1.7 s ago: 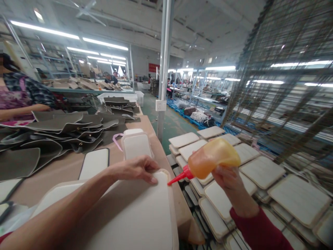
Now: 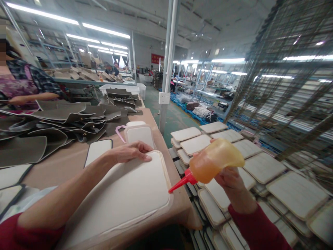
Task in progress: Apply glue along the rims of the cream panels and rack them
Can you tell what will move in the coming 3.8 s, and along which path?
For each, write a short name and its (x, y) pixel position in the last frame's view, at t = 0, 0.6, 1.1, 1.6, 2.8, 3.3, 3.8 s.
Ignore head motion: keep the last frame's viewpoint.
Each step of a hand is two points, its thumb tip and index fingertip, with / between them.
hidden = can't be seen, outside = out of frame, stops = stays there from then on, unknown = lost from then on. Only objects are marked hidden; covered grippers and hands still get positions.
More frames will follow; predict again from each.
cream rounded rectangular panel: (116, 200) (117, 197) (125, 188) (132, 184) (131, 188) (132, 189) (132, 185)
amber glue bottle with red nozzle: (212, 161) (215, 162) (215, 160) (208, 148) (200, 150) (198, 154) (197, 156)
left hand: (152, 161)/(154, 163) (147, 156)/(151, 157) (145, 149)/(146, 149) (143, 147)/(140, 146) (141, 148)/(139, 148) (141, 147)/(138, 147) (143, 143)/(139, 144)
right hand: (219, 169)/(212, 141) (217, 170)/(218, 148) (215, 165)/(223, 155) (209, 151)/(216, 142) (200, 154)/(206, 146) (199, 159)/(204, 150) (198, 161)/(202, 152)

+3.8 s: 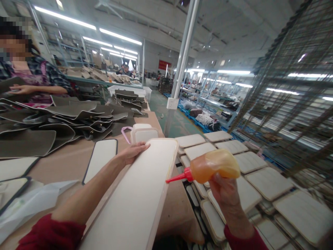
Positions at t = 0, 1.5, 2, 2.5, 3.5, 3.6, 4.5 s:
cream rounded rectangular panel: (139, 189) (148, 174) hidden hidden (140, 157) (140, 156) (156, 160)
amber glue bottle with red nozzle: (211, 166) (215, 174) (214, 177) (214, 178) (217, 180) (218, 180) (191, 177)
left hand: (153, 146)/(148, 147) (155, 133)/(155, 133) unknown
right hand: (213, 171)/(216, 162) (218, 181)/(216, 169) (218, 185)/(213, 164) (219, 187)/(215, 165) (217, 187)/(222, 175) (217, 188)/(223, 176) (198, 179)/(193, 174)

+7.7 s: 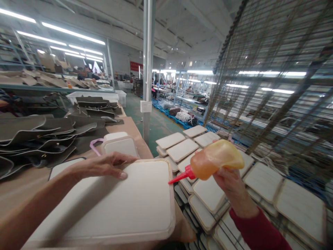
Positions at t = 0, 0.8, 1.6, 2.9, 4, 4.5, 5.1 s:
cream rounded rectangular panel: (107, 200) (105, 199) (109, 194) (129, 188) (129, 191) (128, 192) (130, 189)
amber glue bottle with red nozzle: (214, 159) (214, 165) (212, 169) (204, 167) (192, 166) (188, 168) (187, 170)
left hand: (128, 177)/(146, 165) (125, 175)/(143, 167) (121, 170)/(135, 158) (127, 171)/(135, 159) (129, 169)/(135, 161) (130, 166)/(136, 159) (132, 161)/(138, 156)
right hand: (215, 167)/(215, 142) (216, 173)/(210, 148) (213, 177)/(211, 150) (202, 170)/(212, 161) (192, 169)/(197, 160) (188, 171)/(193, 163) (186, 173)/(191, 166)

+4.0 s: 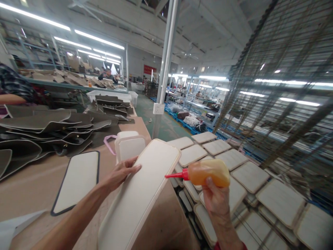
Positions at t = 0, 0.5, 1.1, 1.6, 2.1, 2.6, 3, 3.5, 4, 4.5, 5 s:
cream rounded rectangular panel: (142, 189) (140, 189) (142, 187) (145, 184) (147, 178) (148, 173) (149, 168) (149, 169) (153, 178) (151, 181) (149, 181)
amber glue bottle with red nozzle: (207, 173) (203, 174) (201, 176) (203, 181) (201, 184) (196, 188) (192, 191) (219, 185) (252, 180) (256, 168) (241, 176)
left hand: (143, 167)/(148, 160) (144, 164)/(148, 158) (147, 160)/(150, 155) (150, 156)/(152, 154) (152, 153)/(152, 151) (153, 148)/(152, 148) (151, 146)/(148, 146) (152, 147)/(152, 145) (157, 161)/(158, 153) (157, 162)/(154, 153) (152, 164)/(153, 153)
right hand: (207, 175)/(211, 167) (203, 177)/(208, 169) (201, 179)/(205, 172) (202, 184)/(207, 174) (200, 188)/(206, 177) unknown

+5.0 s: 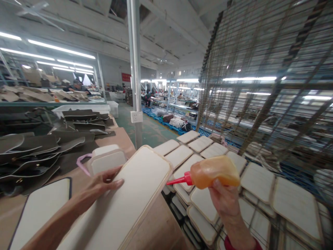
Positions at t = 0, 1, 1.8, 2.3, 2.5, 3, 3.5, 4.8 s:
cream rounded rectangular panel: (125, 201) (136, 192) (135, 181) (138, 183) (144, 195) (142, 199) (139, 203) (135, 200)
amber glue bottle with red nozzle: (212, 172) (198, 181) (187, 205) (189, 179) (186, 167) (188, 169) (179, 186) (177, 173)
left hand: (126, 181)/(129, 167) (138, 163)/(139, 159) (135, 158)/(134, 157) (139, 161)/(136, 158) (144, 168)/(143, 162) (136, 181)/(148, 164) (135, 180)/(145, 163) (129, 178)/(136, 160)
right hand: (214, 174)/(217, 165) (196, 186)/(204, 175) (184, 211)/(191, 197) (189, 183)/(191, 173) (184, 169)/(194, 160) (187, 171)/(195, 162) (179, 184)/(188, 169) (175, 179)/(184, 166)

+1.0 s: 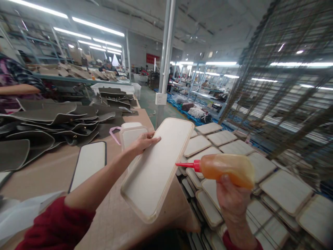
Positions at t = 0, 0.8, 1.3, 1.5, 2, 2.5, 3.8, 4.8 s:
cream rounded rectangular panel: (159, 163) (158, 155) (160, 157) (165, 168) (163, 170) (160, 173) (157, 170) (160, 167)
amber glue bottle with red nozzle: (225, 169) (208, 186) (213, 164) (210, 153) (211, 156) (199, 169) (199, 157) (185, 161)
left hand: (164, 139)/(163, 137) (161, 135)/(158, 135) (164, 139)/(159, 136) (168, 145)/(165, 141) (160, 155)/(170, 143) (158, 154)/(167, 142) (154, 151)/(159, 138) (156, 151)/(161, 138)
right hand: (222, 171)/(232, 164) (204, 190)/(213, 180) (214, 167)/(216, 159) (209, 155)/(220, 149) (211, 157)/(219, 151) (200, 167)/(211, 156) (197, 162)/(207, 152) (183, 165)/(195, 153)

